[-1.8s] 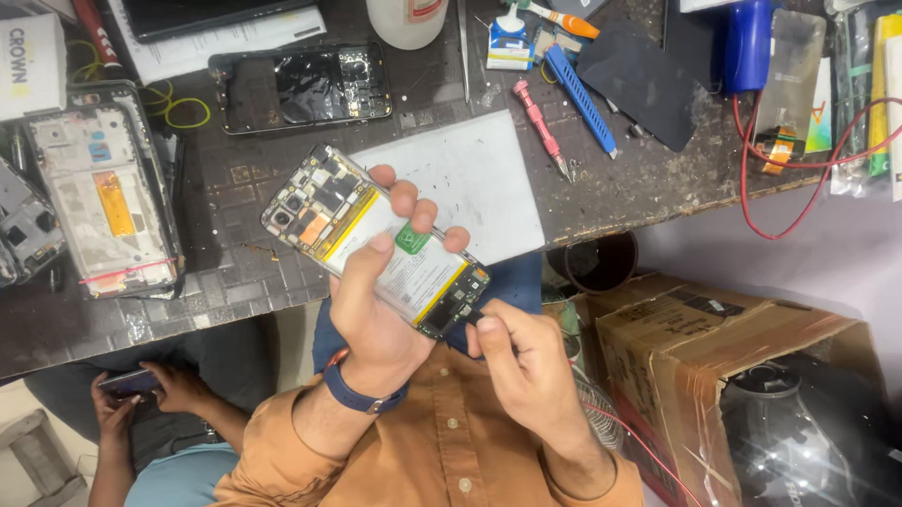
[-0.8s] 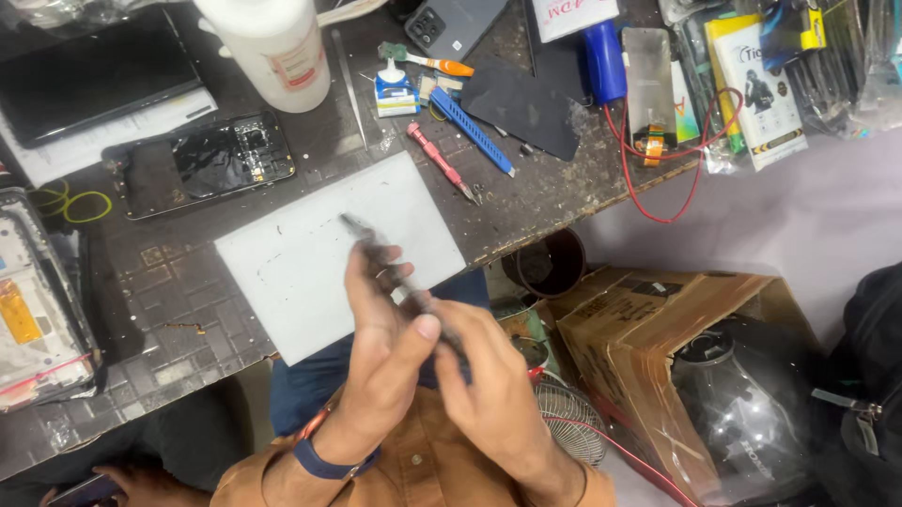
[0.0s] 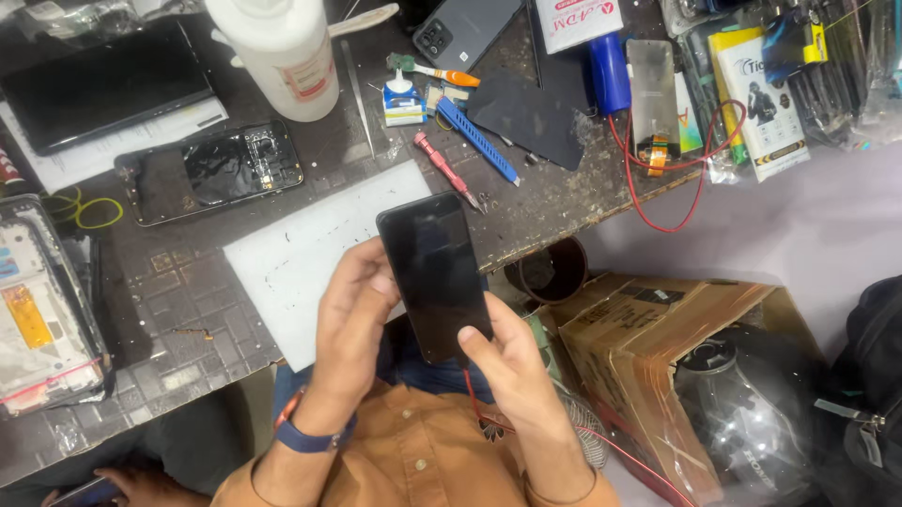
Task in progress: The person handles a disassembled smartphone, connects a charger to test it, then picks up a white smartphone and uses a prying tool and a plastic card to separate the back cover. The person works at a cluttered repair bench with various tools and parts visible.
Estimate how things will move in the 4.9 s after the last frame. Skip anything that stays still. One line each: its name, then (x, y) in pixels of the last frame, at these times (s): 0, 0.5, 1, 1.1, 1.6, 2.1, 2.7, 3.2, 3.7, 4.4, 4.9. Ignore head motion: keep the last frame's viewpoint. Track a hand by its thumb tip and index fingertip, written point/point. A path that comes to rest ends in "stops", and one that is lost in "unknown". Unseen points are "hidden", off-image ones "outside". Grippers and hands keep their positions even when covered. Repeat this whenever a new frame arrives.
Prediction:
black Realme smartphone with open back: (434, 277) (416, 266) (413, 266) (411, 268) (406, 263) (403, 260) (398, 258) (392, 261) (569, 225) (712, 197) (690, 175)
red charging cable: (476, 408) (456, 406) (452, 406) (451, 406) (445, 395) (442, 388) (443, 388) (446, 388) (546, 356) (613, 328) (629, 321)
left hand: (384, 278)/(398, 240) (391, 271)/(386, 227) (392, 269)/(386, 227) (392, 270)/(385, 227) (388, 269)/(383, 226) (386, 270)/(380, 226) (383, 266)/(385, 233) (389, 268)/(395, 247) (339, 245)/(377, 234) (340, 247)/(370, 238) (341, 247)/(369, 240)
right hand: (460, 329)/(447, 293) (444, 320)/(428, 293) (441, 322)/(428, 295) (440, 322)/(426, 295) (434, 315)/(417, 294) (433, 312)/(418, 286) (433, 313)/(415, 288) (431, 316)/(417, 288) (590, 291)/(593, 260) (727, 246)/(714, 223) (717, 211)/(711, 194)

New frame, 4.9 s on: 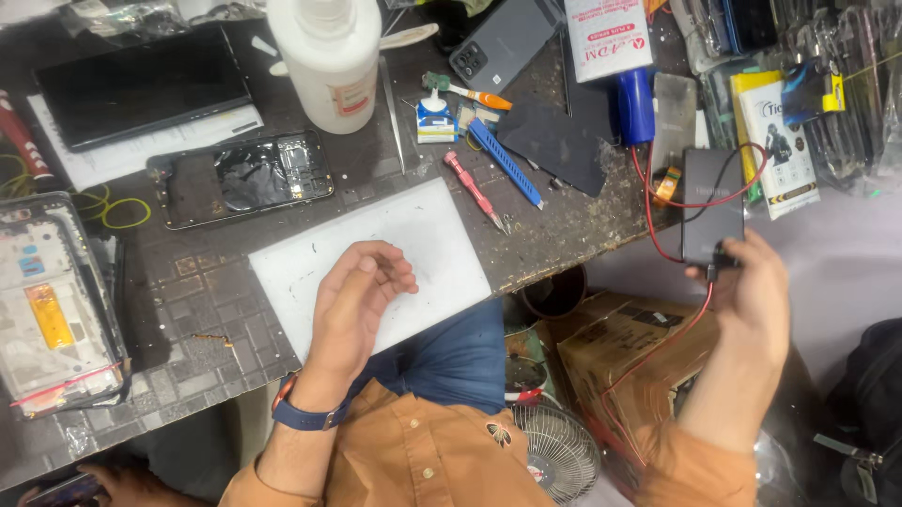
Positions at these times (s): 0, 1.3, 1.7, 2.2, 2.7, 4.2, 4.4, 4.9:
black Realme smartphone with open back: (713, 208) (686, 130) stops
red charging cable: (653, 352) (648, 308) stops
blue utility knife: (506, 162) (506, 162) (506, 162) (521, 111) (553, 146) stops
pink screwdriver: (475, 190) (475, 190) (475, 190) (504, 133) (518, 102) stops
orange toothbrush: (468, 93) (468, 93) (468, 93) (477, 70) stops
small blue and white packet: (435, 121) (435, 121) (435, 121) (435, 121) (428, 123) (519, 107) stops
flat black phone panel: (554, 144) (554, 144) (554, 144) (582, 126) (571, 137) stops
white and red ADM box: (607, 34) (607, 34) (607, 34) (607, 34) (607, 34) (607, 34) (607, 34) outside
grey phone back cover: (505, 41) (505, 41) (505, 41) (508, 21) (516, 20) stops
left hand: (369, 263)/(396, 257) (370, 264)/(399, 258) (366, 265)/(393, 261) (363, 267)/(391, 262) (364, 265)/(394, 262) (358, 264)/(385, 263) (351, 262)/(379, 262) (351, 261)/(380, 260)
right hand: (732, 242)/(726, 225) (753, 187)/(751, 164) (510, 221)/(521, 190) (511, 143)/(519, 131) (422, 158)/(416, 113) outside outside outside

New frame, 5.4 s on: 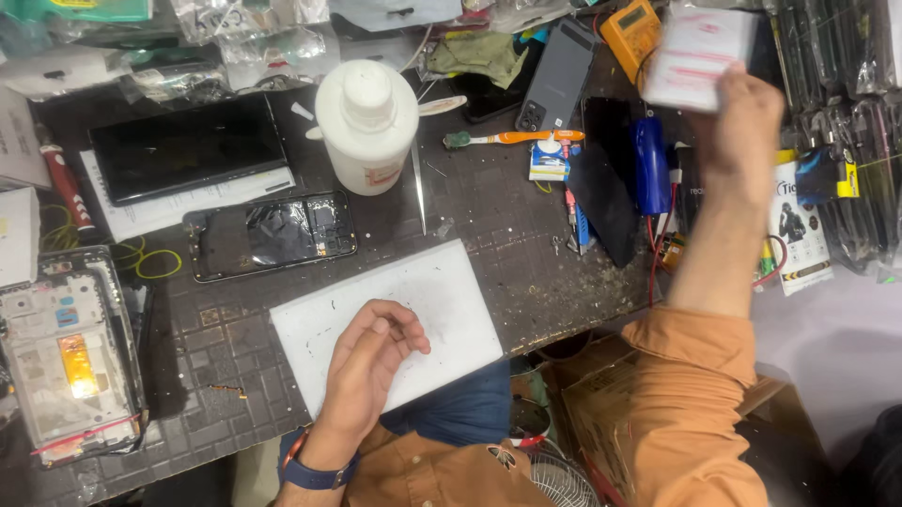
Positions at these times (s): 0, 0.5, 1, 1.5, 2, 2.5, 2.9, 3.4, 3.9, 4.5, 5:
white smartphone: hidden hidden hidden (735, 112) (631, 311) (493, 340) (471, 377) (478, 385) (396, 378) (360, 391) (383, 369)
flat black phone panel: (606, 204) (606, 204) (606, 204) (606, 204) (606, 204) (606, 204) (606, 204) (606, 204) (606, 204) (606, 204) (589, 212)
white and red ADM box: (698, 59) (594, 75) stops
left hand: (382, 322)/(408, 322) (384, 321)/(409, 321) (387, 323)/(410, 322) (387, 326)/(411, 325) (378, 338)/(404, 335) (422, 387)/(429, 344) (402, 406)/(433, 380) (413, 424)/(432, 389) (330, 378)/(334, 351) (279, 362)/(366, 318) (319, 316)/(406, 303)
right hand: (732, 59)/(705, 60) (583, 127)/(644, 102) (602, 92)/(663, 61) (806, 135)/(851, 22) (733, 332)/(708, 177) (581, 361)/(533, 235) (534, 373)/(500, 268) (554, 387)/(502, 272) (446, 391)/(461, 333) (536, 331)/(543, 319) (585, 247)/(609, 250)

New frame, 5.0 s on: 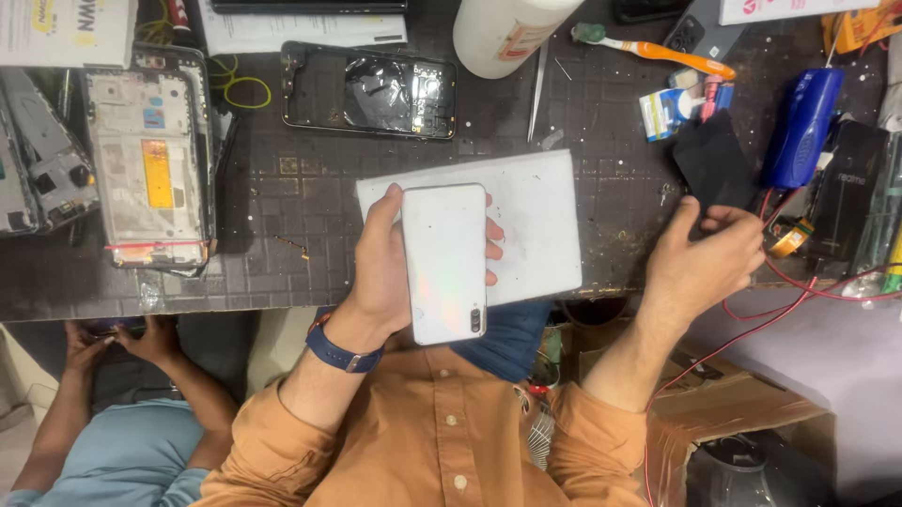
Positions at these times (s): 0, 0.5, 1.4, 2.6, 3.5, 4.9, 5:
white smartphone: (444, 263) (446, 259) (444, 258) (462, 270) (460, 262) stops
blue utility knife: hidden (708, 174) (851, 204) (589, 272) (619, 312) (621, 218) (619, 220)
flat black phone panel: (716, 166) (744, 149) (735, 149) stops
left hand: (394, 185)/(487, 202) (396, 179)/(487, 194) (397, 178)/(486, 196) (428, 185)/(514, 216) (419, 182)/(512, 211) (420, 188)/(502, 210) (421, 189)/(502, 207)
right hand: (687, 205)/(713, 217) (702, 211)/(724, 209) outside (583, 279)/(588, 257) (570, 280)/(566, 255) (515, 203)/(547, 192) (510, 204)/(542, 193)

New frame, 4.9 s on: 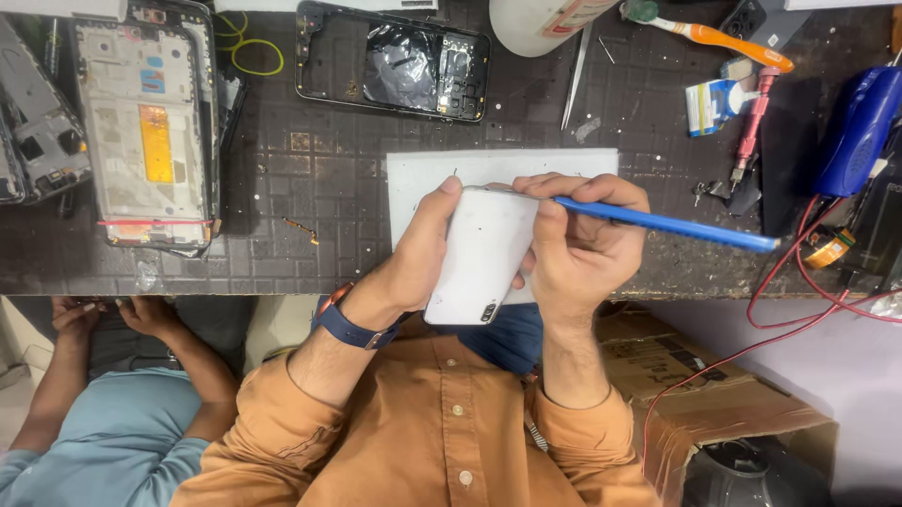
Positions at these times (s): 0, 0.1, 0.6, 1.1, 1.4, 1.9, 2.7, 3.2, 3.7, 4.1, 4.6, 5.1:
blue utility knife: (662, 224) (662, 226) (658, 244) (651, 215) (664, 226) (663, 245) (649, 206) (641, 231) (645, 180) (643, 107) (664, 149) (663, 231)
left hand: (447, 173)/(532, 203) (449, 174)/(532, 200) (455, 170)/(536, 200) (445, 171)/(525, 208) (442, 173)/(523, 207) (440, 176)/(525, 209) (443, 174)/(516, 214) (441, 174)/(516, 198) (451, 178)/(525, 217) stops
right hand: (549, 198)/(586, 190) (544, 199)/(582, 191) (533, 194)/(548, 183) (519, 204)/(530, 181) (535, 208)/(549, 189) (527, 206)/(549, 194) (521, 194)/(521, 178) (516, 198)/(514, 185) (521, 199)/(517, 186) (530, 204)/(525, 190) (545, 197)/(547, 173) (534, 207)/(570, 196)

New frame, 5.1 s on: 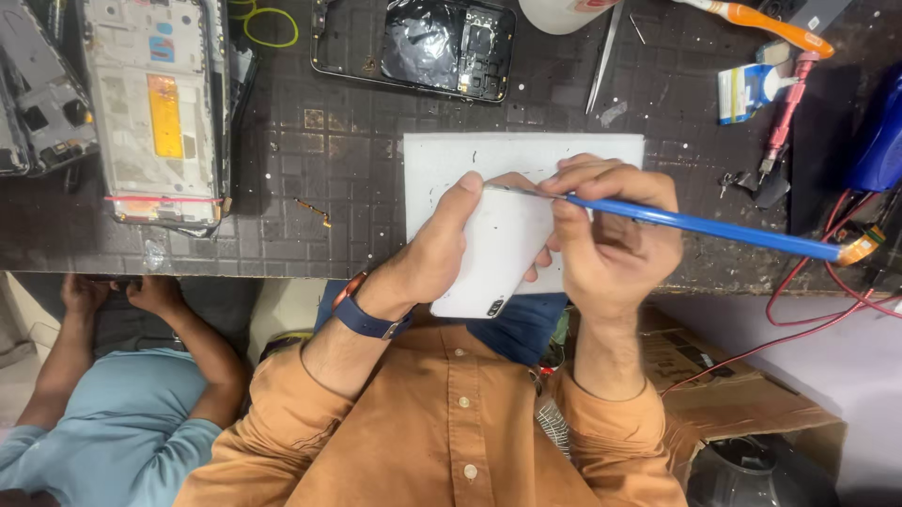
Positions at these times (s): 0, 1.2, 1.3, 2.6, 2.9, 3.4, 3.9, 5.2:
white smartphone: (492, 253) (490, 253) (489, 254) (491, 252) (493, 252) (489, 246) (487, 246) (562, 279)
blue utility knife: (698, 225) (653, 292) (645, 293) (697, 118) (682, 98) (667, 80) (669, 182) (787, 411)
left hand: (470, 168)/(549, 206) (471, 168)/(541, 208) (472, 168)/(542, 206) (467, 170)/(544, 198) (464, 172)/(552, 196) (445, 160)/(531, 195) (429, 160)/(537, 184) (512, 275)/(583, 256)
right hand: (559, 197)/(598, 186) (521, 197)/(540, 197) (521, 197)/(538, 195) (536, 190)/(536, 177) (560, 174)/(535, 177) (594, 163)/(558, 190) (586, 192)/(554, 198) (599, 252)/(621, 253)

